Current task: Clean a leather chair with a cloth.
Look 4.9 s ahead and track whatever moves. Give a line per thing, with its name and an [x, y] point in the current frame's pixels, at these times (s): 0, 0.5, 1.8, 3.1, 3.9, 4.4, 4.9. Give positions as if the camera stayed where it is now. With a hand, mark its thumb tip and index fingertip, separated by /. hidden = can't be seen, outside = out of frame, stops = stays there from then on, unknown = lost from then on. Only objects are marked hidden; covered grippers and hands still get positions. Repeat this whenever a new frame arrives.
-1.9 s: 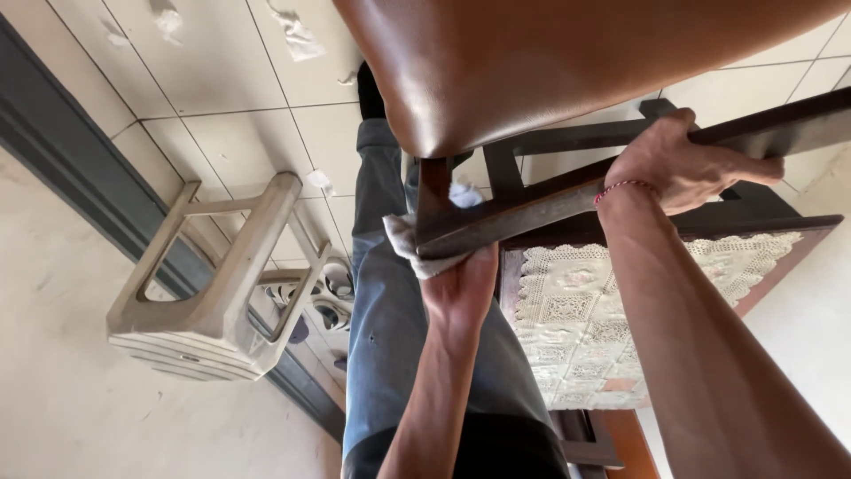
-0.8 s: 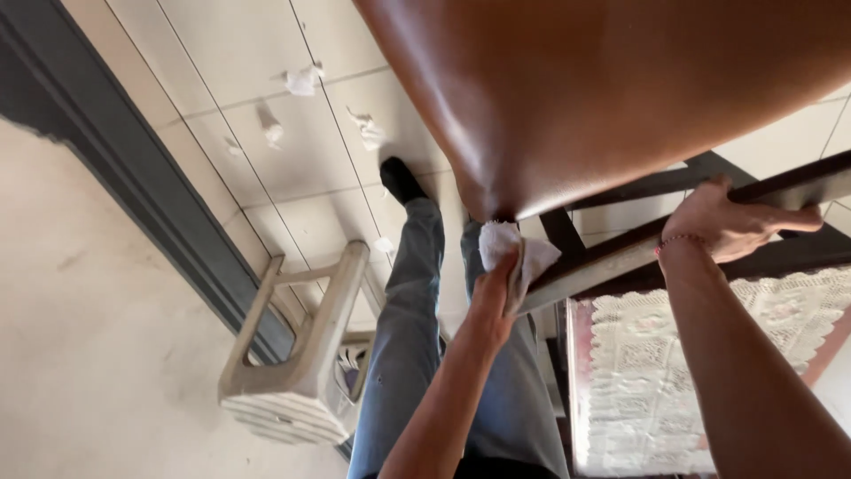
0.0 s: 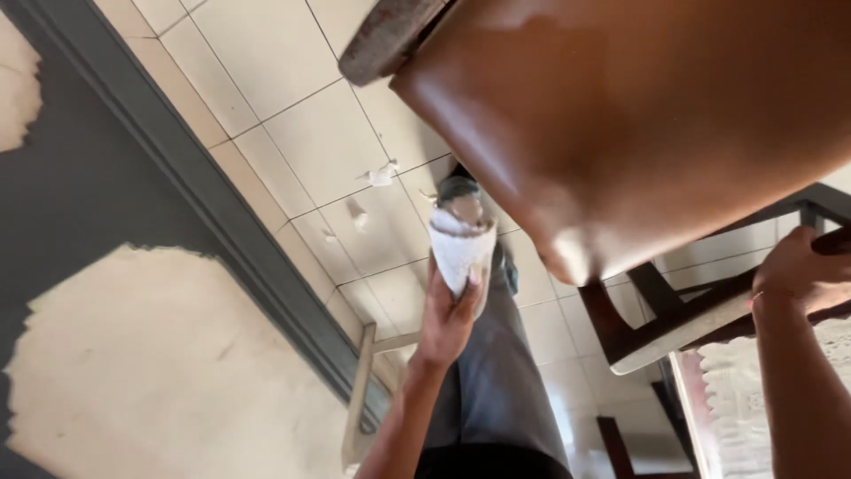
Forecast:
white cleaning cloth: [460, 242] outside [404, 49] [387, 46] [399, 51] [417, 48] [410, 38]
left hand: [477, 271]/[461, 230] outside outside outside outside outside outside
right hand: [806, 227]/[832, 229] [798, 223]/[805, 229] [401, 67]/[392, 58] [396, 56]/[375, 37] [411, 52]/[427, 46] [435, 46]/[443, 41] [425, 52]/[437, 27]

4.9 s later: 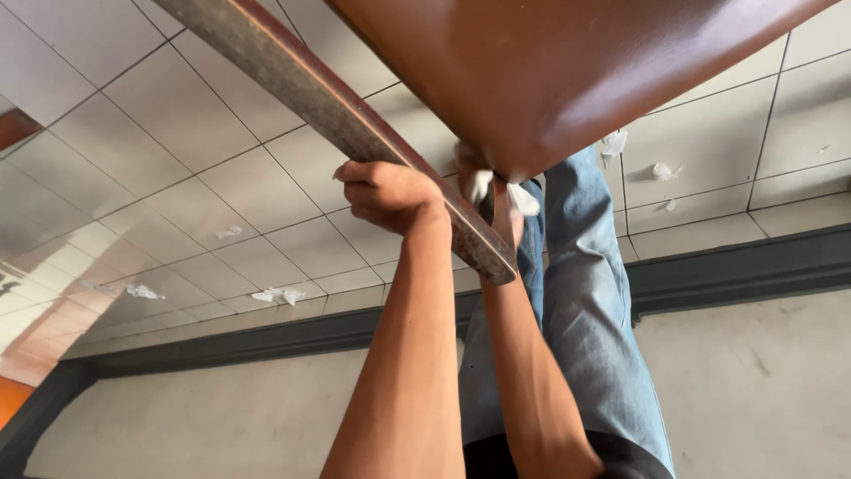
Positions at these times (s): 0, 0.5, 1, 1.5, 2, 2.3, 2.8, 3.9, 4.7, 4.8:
white cleaning cloth: [500, 190] [507, 202] [503, 194] [517, 225] [504, 182] [488, 229] [446, 235] [411, 177] [357, 126] [396, 197]
left hand: [335, 171]/[388, 158] [335, 163]/[395, 151] [336, 158]/[387, 144] [336, 164]/[382, 154] [342, 168]/[397, 152] [342, 168]/[403, 162] [381, 175]/[397, 160] [458, 251]/[472, 239] [433, 223]/[449, 208] [445, 228]/[459, 219]
right hand: [513, 173]/[494, 159] [506, 180]/[482, 169] [507, 190]/[483, 172] [522, 207]/[495, 182] [507, 176]/[517, 181] [483, 258]/[500, 216] [441, 262]/[450, 215] [412, 189]/[416, 150] [363, 159]/[357, 92] [383, 203]/[381, 157]

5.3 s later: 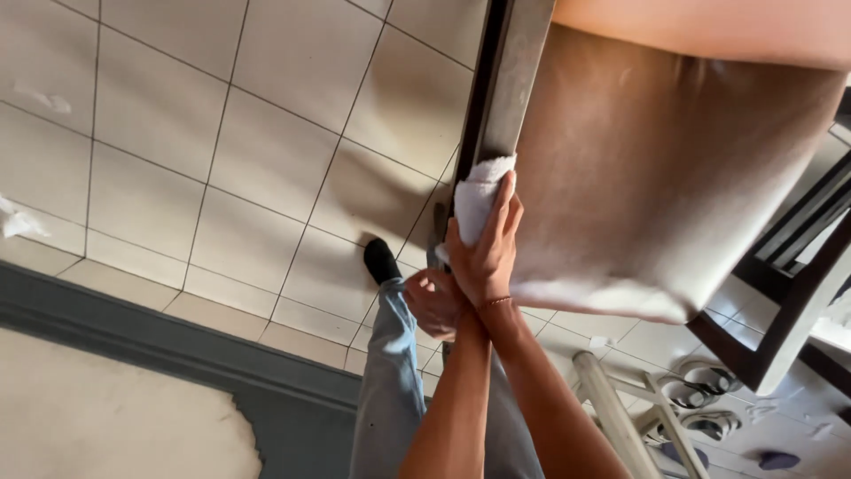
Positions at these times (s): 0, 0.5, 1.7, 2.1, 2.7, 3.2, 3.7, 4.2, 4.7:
white cleaning cloth: [480, 200] [500, 149] [533, 24] outside outside outside [513, 41] outside [518, 68]
left hand: [426, 271]/[431, 278] [432, 262]/[447, 270] [436, 257]/[449, 262] [434, 265]/[449, 268] [432, 265]/[449, 271] [434, 256]/[450, 261] [439, 259]/[453, 263] stops
right hand: [458, 210]/[515, 163] [470, 165]/[533, 127] [484, 46]/outside [502, 17]/outside outside [504, 43]/outside outside [471, 44]/outside [467, 90]/[559, 46]

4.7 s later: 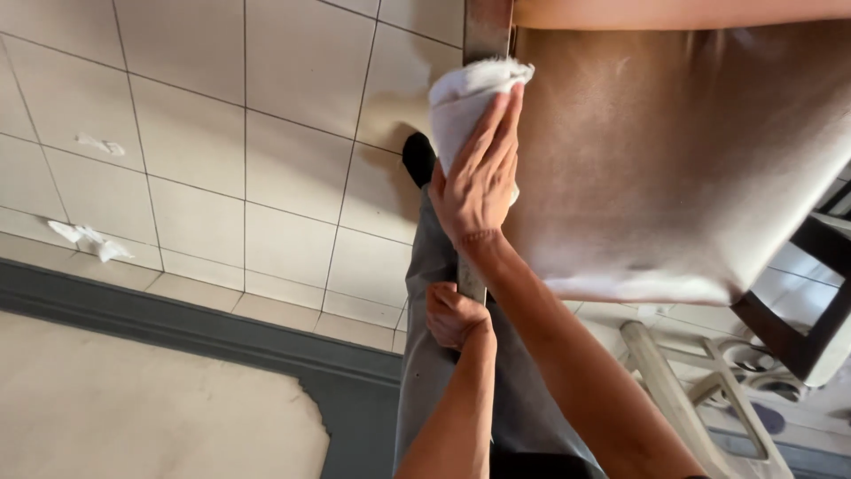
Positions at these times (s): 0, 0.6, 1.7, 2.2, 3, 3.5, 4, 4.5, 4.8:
white cleaning cloth: [473, 117] [480, 145] [474, 170] [467, 219] [518, 335] [528, 246] [593, 253] [555, 255] [539, 264]
left hand: [441, 285]/[456, 288] [442, 290]/[457, 290] [438, 274]/[451, 292] [436, 280]/[459, 291] [429, 250]/[438, 238] [453, 245]/[447, 241] [455, 241]/[453, 242] [458, 243]/[459, 245] [461, 241]/[462, 245]
right hand: [431, 140]/[506, 97] [449, 170]/[510, 120] [449, 201]/[504, 159] [448, 237]/[502, 189] [508, 355]/[521, 327] [477, 254]/[498, 223] [552, 239]/[605, 231] [548, 240]/[585, 225] [528, 255]/[549, 240]

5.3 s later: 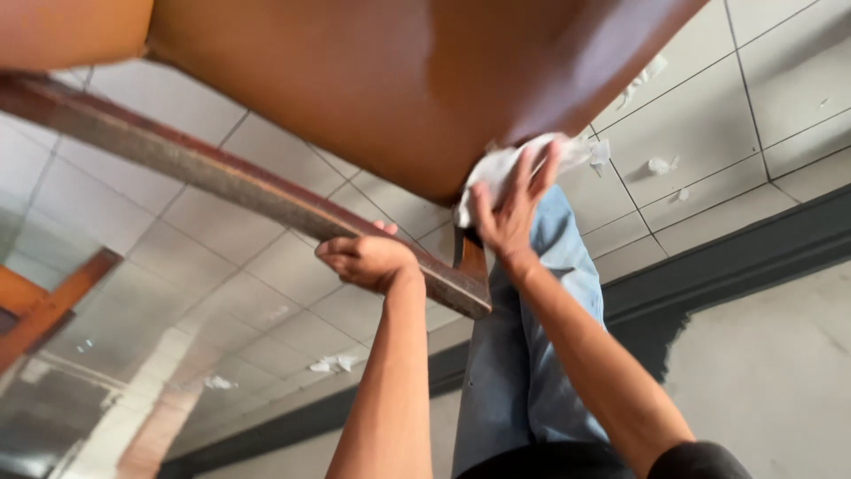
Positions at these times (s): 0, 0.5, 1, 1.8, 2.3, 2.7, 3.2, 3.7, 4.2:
white cleaning cloth: [519, 170] [543, 157] [619, 86] [671, 32] outside outside outside outside outside
left hand: [326, 242]/[350, 228] [338, 254]/[349, 233] [346, 257]/[366, 234] [325, 249]/[352, 239] [323, 252]/[353, 237] [321, 246]/[347, 235] [324, 242]/[351, 235] [316, 251]/[351, 235] [316, 262]/[351, 245]
right hand: [477, 186]/[530, 146] [585, 138]/[568, 134] [665, 70]/[647, 62] [715, 15]/[701, 12] outside outside outside outside outside

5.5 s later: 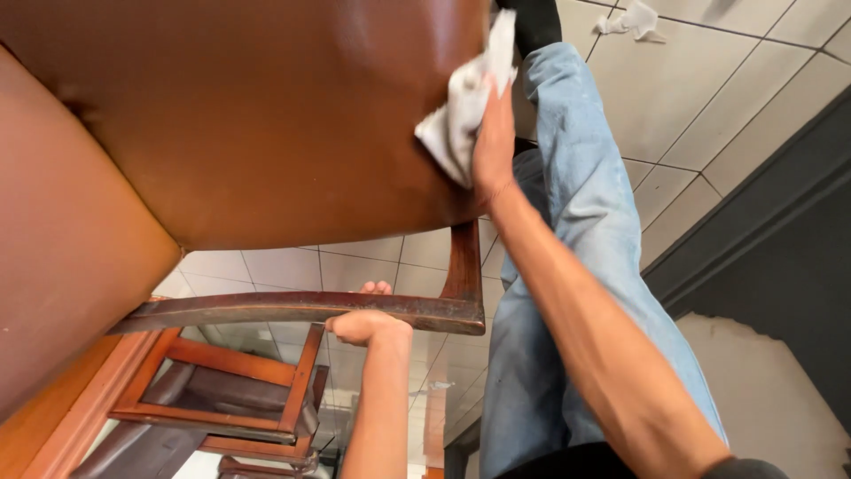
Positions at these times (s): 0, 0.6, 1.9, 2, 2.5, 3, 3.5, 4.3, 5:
white cleaning cloth: [468, 106] [382, 139] [382, 95] [409, 184] [390, 140] outside outside outside outside
left hand: [326, 329]/[356, 292] [330, 329]/[345, 295] [317, 332]/[348, 297] [320, 333]/[351, 299] [317, 339]/[354, 303] [323, 339]/[347, 308] [330, 337]/[357, 303] stops
right hand: [494, 88]/[478, 70] [384, 185]/[345, 142] [378, 139]/[365, 73] [427, 232]/[388, 203] [373, 170]/[376, 106] outside outside outside [300, 58]/outside

